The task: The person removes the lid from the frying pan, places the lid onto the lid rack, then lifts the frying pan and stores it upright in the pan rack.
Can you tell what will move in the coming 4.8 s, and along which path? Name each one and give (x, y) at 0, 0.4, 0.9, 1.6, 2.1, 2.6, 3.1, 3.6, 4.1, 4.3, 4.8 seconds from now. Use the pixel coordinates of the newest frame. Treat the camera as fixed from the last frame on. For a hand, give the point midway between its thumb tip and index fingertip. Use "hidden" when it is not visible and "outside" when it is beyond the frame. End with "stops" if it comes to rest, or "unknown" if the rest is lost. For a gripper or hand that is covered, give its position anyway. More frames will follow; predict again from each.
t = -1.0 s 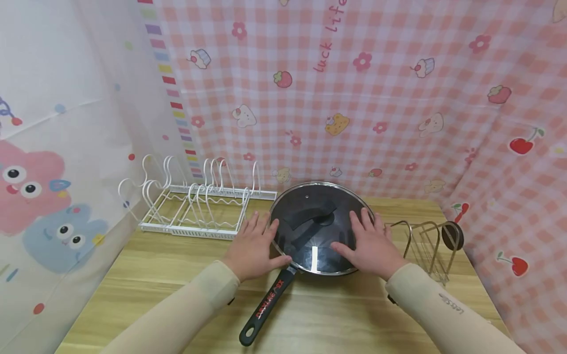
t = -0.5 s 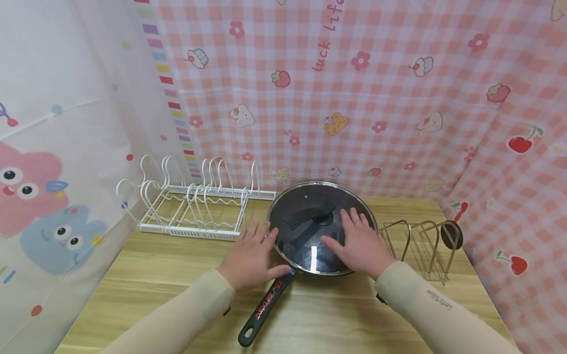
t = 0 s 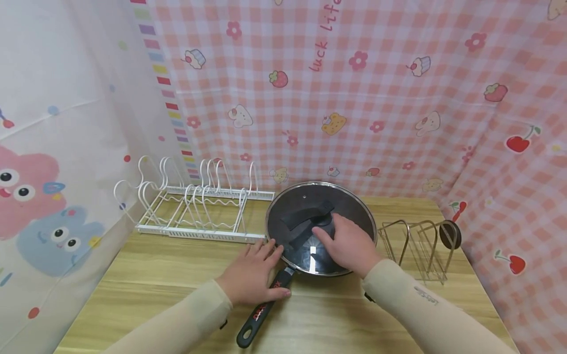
left hand: (285, 264) (287, 270) (286, 270) (278, 280) (280, 280) (281, 280) (280, 278) (280, 276) stops
right hand: (321, 219) (312, 217) (302, 216) (297, 208) (298, 207) (301, 207) stops

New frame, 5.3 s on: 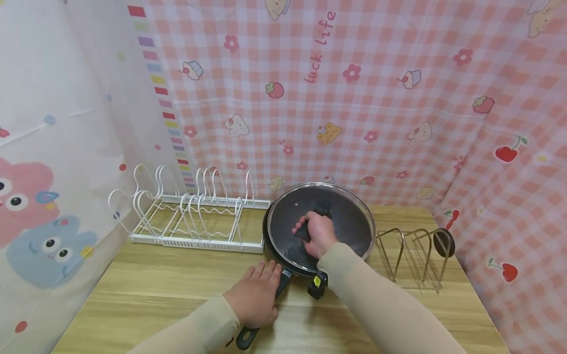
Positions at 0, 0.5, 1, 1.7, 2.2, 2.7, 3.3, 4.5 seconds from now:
glass lid with black handle: (321, 225) (322, 224) (327, 220) (335, 212) (347, 205) (361, 199) (385, 195) (429, 192)
right hand: (310, 213) (308, 213) (314, 208) (321, 201) (330, 196) (343, 192) (363, 191) (397, 192)

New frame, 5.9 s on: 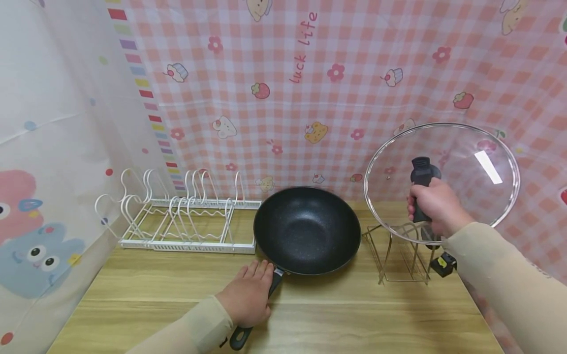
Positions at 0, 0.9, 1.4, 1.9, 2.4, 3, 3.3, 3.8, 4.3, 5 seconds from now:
glass lid with black handle: (439, 184) (455, 184) (461, 187) (458, 187) (455, 190) (456, 192) (455, 194) (456, 194) (453, 198) (451, 204)
right hand: (402, 189) (414, 191) (418, 193) (417, 196) (416, 198) (417, 200) (417, 201) (418, 202) (418, 205) (414, 215)

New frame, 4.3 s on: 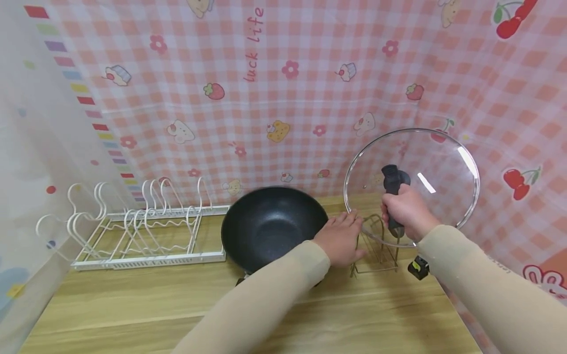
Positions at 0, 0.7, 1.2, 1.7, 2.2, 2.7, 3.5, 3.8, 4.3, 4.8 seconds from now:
glass lid with black handle: (410, 188) (409, 194) (403, 202) (402, 205) (400, 206) (400, 207) (396, 211) stops
right hand: (379, 198) (377, 208) (371, 215) (370, 216) (369, 216) (369, 216) (367, 220) (366, 222) stops

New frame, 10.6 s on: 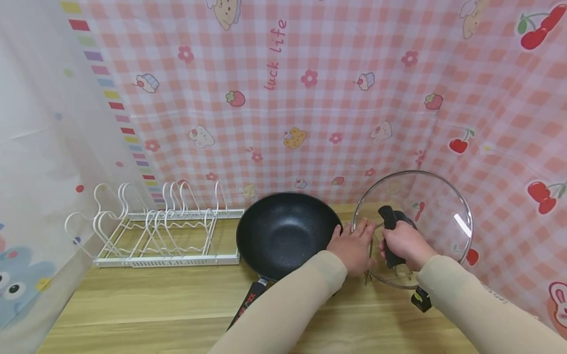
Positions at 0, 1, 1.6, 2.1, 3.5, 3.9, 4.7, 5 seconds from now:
right hand: (379, 226) (381, 229) (385, 227) (392, 217) (333, 212) (325, 220) (316, 234) (318, 239)

